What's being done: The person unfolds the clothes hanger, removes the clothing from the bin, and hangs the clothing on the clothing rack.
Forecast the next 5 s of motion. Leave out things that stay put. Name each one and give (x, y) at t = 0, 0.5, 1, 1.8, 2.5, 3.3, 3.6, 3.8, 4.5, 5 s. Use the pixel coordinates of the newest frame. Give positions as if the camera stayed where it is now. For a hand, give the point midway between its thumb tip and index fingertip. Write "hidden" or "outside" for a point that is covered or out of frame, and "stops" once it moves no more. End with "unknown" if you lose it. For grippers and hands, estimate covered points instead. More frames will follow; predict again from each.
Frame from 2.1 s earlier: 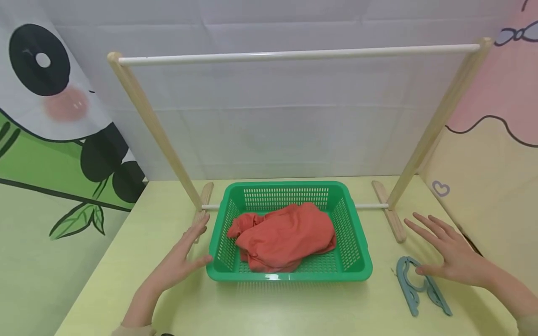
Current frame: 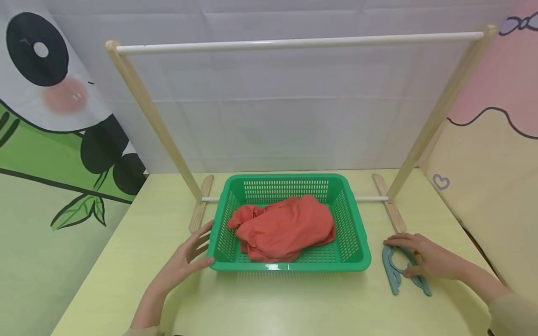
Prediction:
teal folding clothes hanger: (401, 263) (389, 255) (388, 254) (389, 253) (385, 245) (384, 238) (387, 232) stops
right hand: (383, 258) (372, 250) (372, 248) (390, 263) (395, 252) (394, 247) (394, 240) (397, 234) (394, 219) (393, 217)

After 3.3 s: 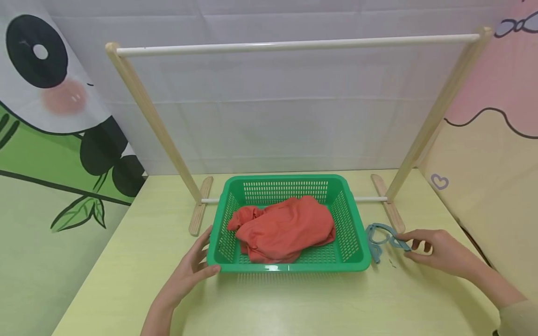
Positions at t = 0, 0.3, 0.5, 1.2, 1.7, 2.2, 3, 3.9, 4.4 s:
teal folding clothes hanger: (383, 238) (386, 232) (389, 233) (388, 232) (387, 230) (390, 220) (366, 185) (327, 187) (319, 191)
right hand: (393, 247) (394, 240) (396, 235) (393, 219) (392, 218) (396, 207) (376, 170) (337, 168) (330, 173)

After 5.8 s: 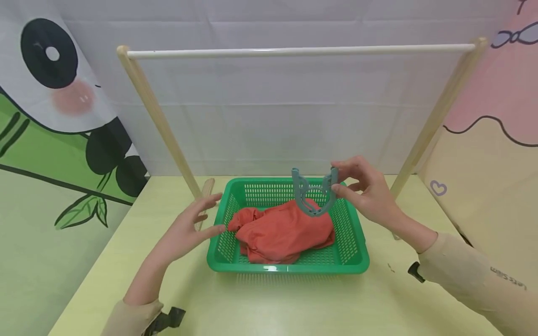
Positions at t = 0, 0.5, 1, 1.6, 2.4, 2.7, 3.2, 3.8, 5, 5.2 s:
teal folding clothes hanger: (314, 197) (307, 196) (302, 194) (302, 190) (301, 178) (300, 180) (297, 184) (301, 178) (296, 170) (297, 167)
left hand: (217, 211) (260, 175) (278, 171) (271, 168) (248, 161) (246, 164) (248, 165) (247, 168) (275, 185) (277, 180)
right hand: (325, 178) (319, 175) (311, 174) (323, 167) (340, 165) (337, 174) (329, 182) (332, 181) (324, 177) (323, 176)

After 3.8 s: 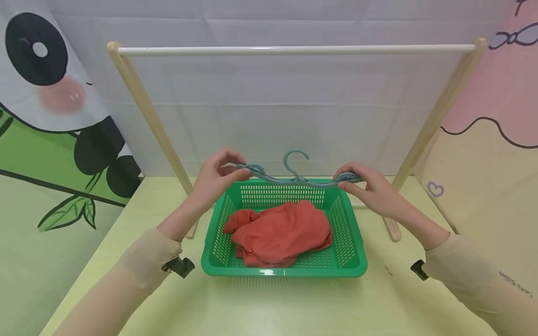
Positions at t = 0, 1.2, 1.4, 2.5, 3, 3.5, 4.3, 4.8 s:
teal folding clothes hanger: (298, 179) (292, 171) (293, 168) (284, 169) (284, 169) (288, 173) (277, 167) (279, 169)
left hand: (241, 168) (270, 186) (273, 181) (260, 179) (259, 178) (262, 182) (251, 177) (253, 178)
right hand: (329, 182) (321, 178) (320, 177) (324, 171) (328, 168) (323, 160) (351, 156) (346, 170)

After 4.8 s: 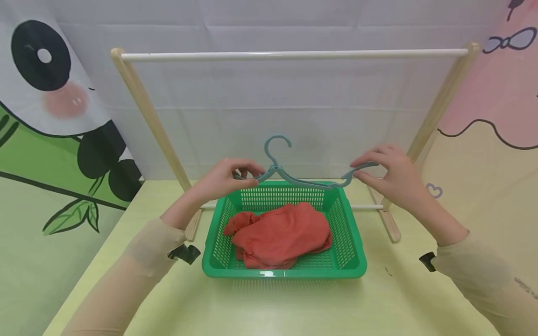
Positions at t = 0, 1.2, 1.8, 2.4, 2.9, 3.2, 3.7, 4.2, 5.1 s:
teal folding clothes hanger: (280, 171) (281, 166) (280, 169) (290, 174) (292, 173) (295, 173) (302, 175) (299, 176) (303, 170)
left hand: (254, 180) (255, 175) (257, 179) (268, 183) (262, 182) (261, 184) (242, 170) (238, 159) (223, 169)
right hand: (345, 172) (343, 180) (340, 189) (316, 192) (318, 192) (323, 193) (331, 193) (328, 194) (334, 188)

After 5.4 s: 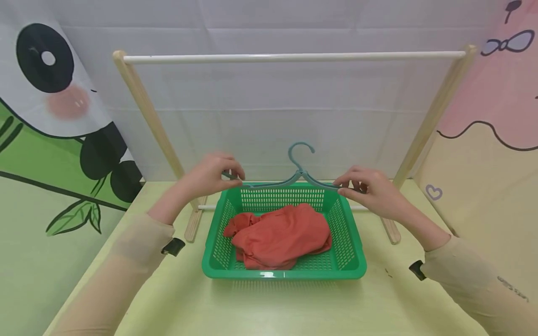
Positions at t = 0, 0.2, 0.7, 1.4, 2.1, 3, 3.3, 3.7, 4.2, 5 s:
teal folding clothes hanger: (299, 174) (299, 174) (307, 163) (308, 165) (317, 162) (325, 158) (324, 158) (325, 158) (338, 149) (337, 151)
red garment: (280, 237) (280, 237) (280, 237) (280, 237) (280, 237) (280, 237) (280, 237) (283, 237) (273, 226) (273, 233)
left hand: (235, 184) (235, 183) (233, 170) (237, 175) (239, 173) (274, 240) (276, 254) (273, 244) (263, 187) (255, 202)
right hand: (329, 191) (330, 190) (334, 184) (326, 183) (333, 180) (340, 176) (339, 177) (340, 177) (350, 171) (349, 172)

